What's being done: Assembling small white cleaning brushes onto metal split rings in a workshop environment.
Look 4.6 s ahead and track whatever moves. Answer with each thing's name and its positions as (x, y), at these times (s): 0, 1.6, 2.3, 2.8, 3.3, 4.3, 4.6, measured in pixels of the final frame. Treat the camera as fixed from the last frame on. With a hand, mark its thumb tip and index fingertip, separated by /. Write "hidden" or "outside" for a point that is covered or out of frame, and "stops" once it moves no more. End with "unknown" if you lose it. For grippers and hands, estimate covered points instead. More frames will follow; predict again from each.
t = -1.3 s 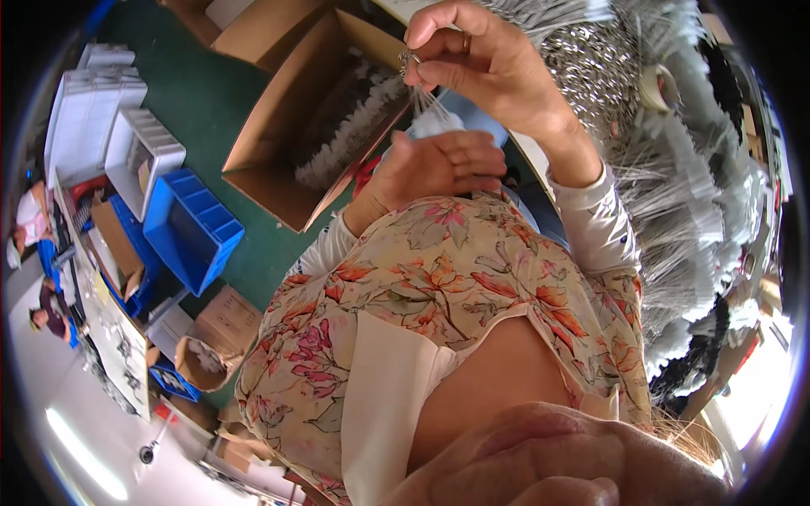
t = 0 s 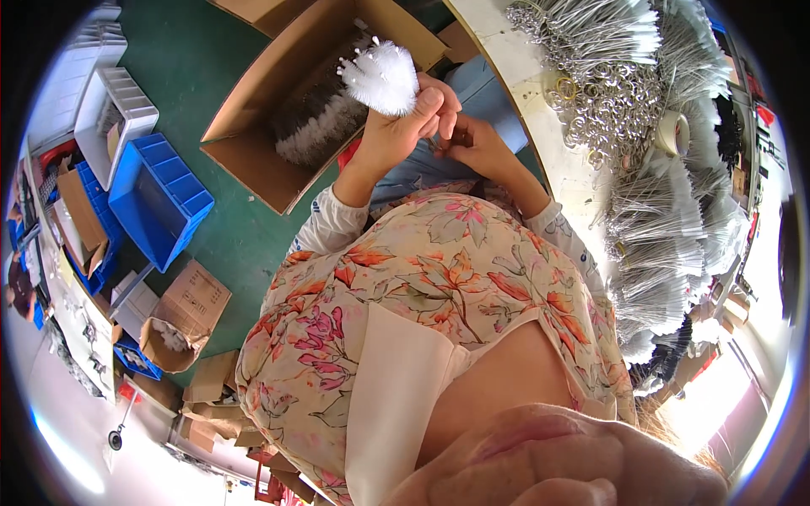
white brush set on a ring: (383, 83) (363, 55) (361, 70) hidden hidden hidden hidden
left hand: (435, 91)/(451, 104) (375, 60)/(376, 59) (384, 85)/(375, 76) (363, 83)/(360, 86) outside outside (701, 51)/(697, 44)
right hand: (452, 153)/(443, 142) (498, 122)/(500, 119) (512, 136)/(516, 134) (506, 131)/(513, 135) (587, 203)/(586, 202) (696, 170)/(695, 175) (680, 117)/(677, 123)

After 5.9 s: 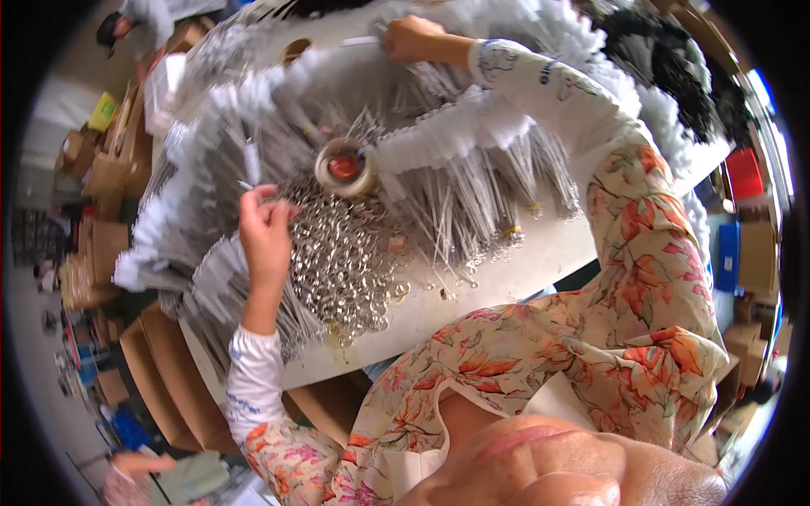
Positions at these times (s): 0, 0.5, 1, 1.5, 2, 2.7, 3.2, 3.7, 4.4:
bunch of white wire brushes: (253, 171) (199, 238) (233, 296) (343, 216) (448, 286) (543, 268) (504, 276) (469, 313) (500, 343)
metal split ring: hidden hidden hidden hidden hidden hidden (335, 249) (395, 289) (468, 349)
left hand: (282, 201)/(274, 188) (196, 268)/(206, 250) (229, 303)/(250, 297) (382, 229)/(373, 211) (406, 317)/(362, 303) (411, 293)/(402, 281) (334, 248)/(325, 245) (393, 288)/(385, 290) (460, 351)/(458, 336)
right hand: (393, 50)/(392, 46) outside outside (360, 266)/(334, 243) (430, 263)/(417, 270) (493, 296)/(494, 291) (468, 283)/(460, 279) (444, 308)/(440, 313) (476, 347)/(478, 350)

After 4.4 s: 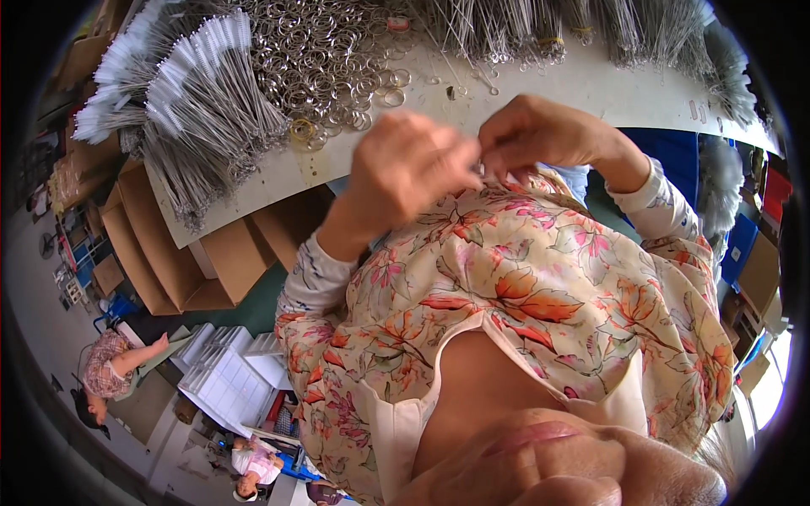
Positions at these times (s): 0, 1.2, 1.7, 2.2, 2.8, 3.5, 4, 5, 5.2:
bunch of white wire brushes: (525, 171) (506, 105) (502, 120) (505, 103) (420, 124) (400, 126) (488, 97) stops
metal split ring: (477, 170) (401, 86) (402, 119) (379, 151) (368, 136) (343, 133) (383, 143) hidden hidden
left hand: (465, 171)/(467, 144) (406, 102)/(398, 97) (388, 103)/(386, 82) (383, 137)/(376, 106) (374, 125)/(356, 92) (352, 123)/(351, 92) (233, 77)/(220, 89) (185, 147)/(183, 152) (182, 137)/(179, 141)
right hand: (491, 166)/(492, 175) (456, 96)/(446, 92) (422, 155)/(408, 145) (422, 153)/(412, 151) (391, 114)/(386, 119) (386, 125)/(383, 127) (416, 115)/(403, 108) (398, 16)/outside outside

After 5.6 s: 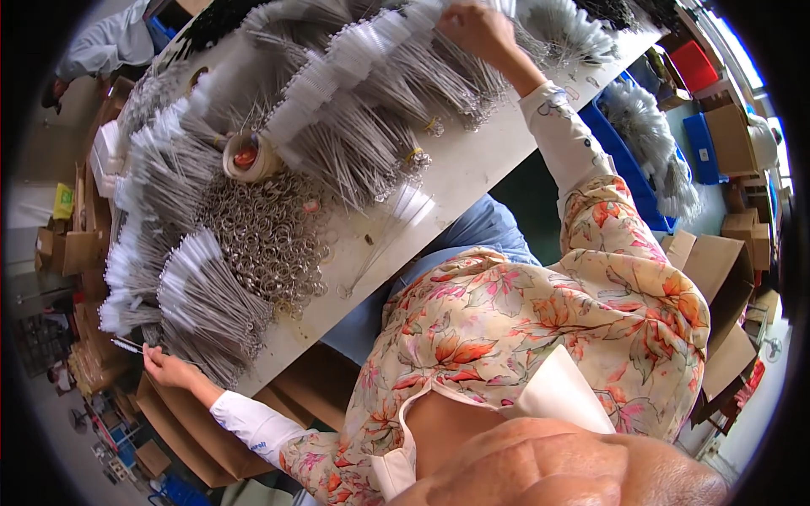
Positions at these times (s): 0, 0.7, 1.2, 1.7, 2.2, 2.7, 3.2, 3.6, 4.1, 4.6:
bunch of white wire brushes: (390, 230) (390, 230) (390, 230) (390, 230) (390, 230) (389, 229) (389, 227) (366, 242) (340, 280) (333, 294)
metal split ring: (344, 291) (344, 291) (344, 291) hidden hidden hidden (332, 293) (284, 309) (280, 316) (269, 312)
bunch of white wire brushes: (437, 18) outside outside (285, 120) (338, 214) (348, 282) (508, 150) (375, 250) (365, 269) (338, 270)
left hand: (148, 350)/(144, 343) (165, 377)/(170, 364) (174, 358)/(181, 343) (304, 163)/(296, 146) (351, 246)/(332, 226) (334, 310)/(314, 295) (335, 293)/(328, 295) (280, 301)/(276, 288) (288, 315)/(279, 292) (282, 307)/(258, 287)
right hand: (443, 24)/(449, 18) outside outside (288, 166)/(259, 165) (299, 152)/(285, 172) (321, 298)/(331, 301) (455, 171)/(447, 171) (337, 290)/(331, 285) (336, 293)/(337, 295) (307, 280)/(311, 285)

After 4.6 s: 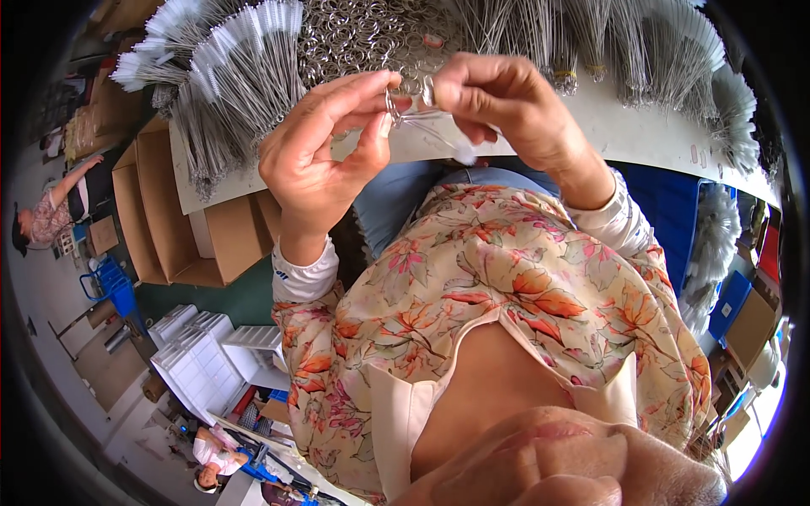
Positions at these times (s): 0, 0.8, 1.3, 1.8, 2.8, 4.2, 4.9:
bunch of white wire brushes: (437, 134) (425, 119) (421, 99) (334, 91) (338, 272) hidden hidden
metal split ring: (390, 101) (392, 84) (370, 62) (301, 18) hidden hidden hidden
bunch of white wire brushes: (475, 116) (441, 108) (430, 99) (331, 93) (338, 272) hidden hidden
bunch of white wire brushes: hidden hidden hidden hidden hidden (210, 4) outside
left hand: (383, 110)/(381, 73) (380, 77)/(381, 59) (343, 59)/(368, 55) (284, 19)/(313, 15) (355, 233)/(353, 226) (214, 5)/(214, 15) outside
right hand: (441, 102)/(430, 110) (420, 92)/(409, 92) (405, 78)/(395, 79) (345, 62)/(346, 54) (396, 187)/(395, 183) (496, 83)/(491, 83) outside

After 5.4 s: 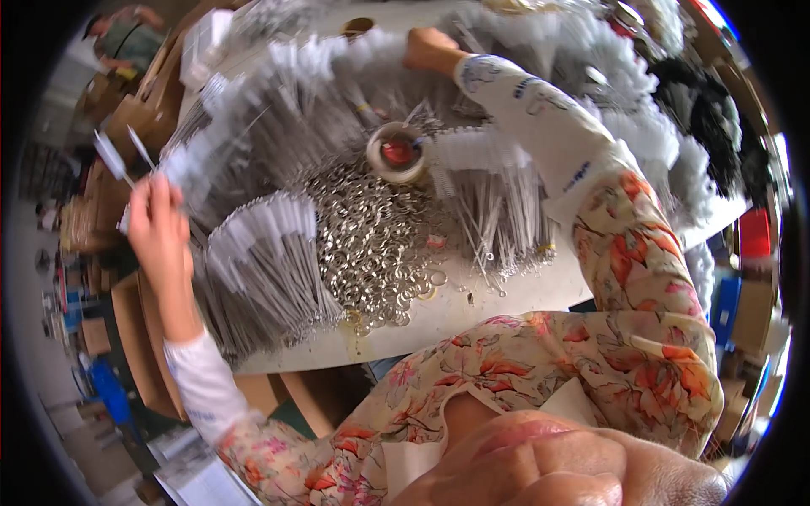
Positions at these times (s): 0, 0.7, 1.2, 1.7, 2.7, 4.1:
bunch of white wire brushes: (129, 164) (174, 296) (204, 325) (243, 379) (279, 392) (311, 406)
left hand: (161, 172)/(168, 168) (192, 310)/(197, 282) (226, 354)/(234, 333) (272, 400)/(282, 388) (323, 390)/(306, 394) (301, 437)/(261, 418)
right hand: (411, 56)/(419, 51) (593, 48)/(595, 43) outside (464, 38)/(459, 33) (297, 393)/(283, 392) (303, 399)/(295, 400)

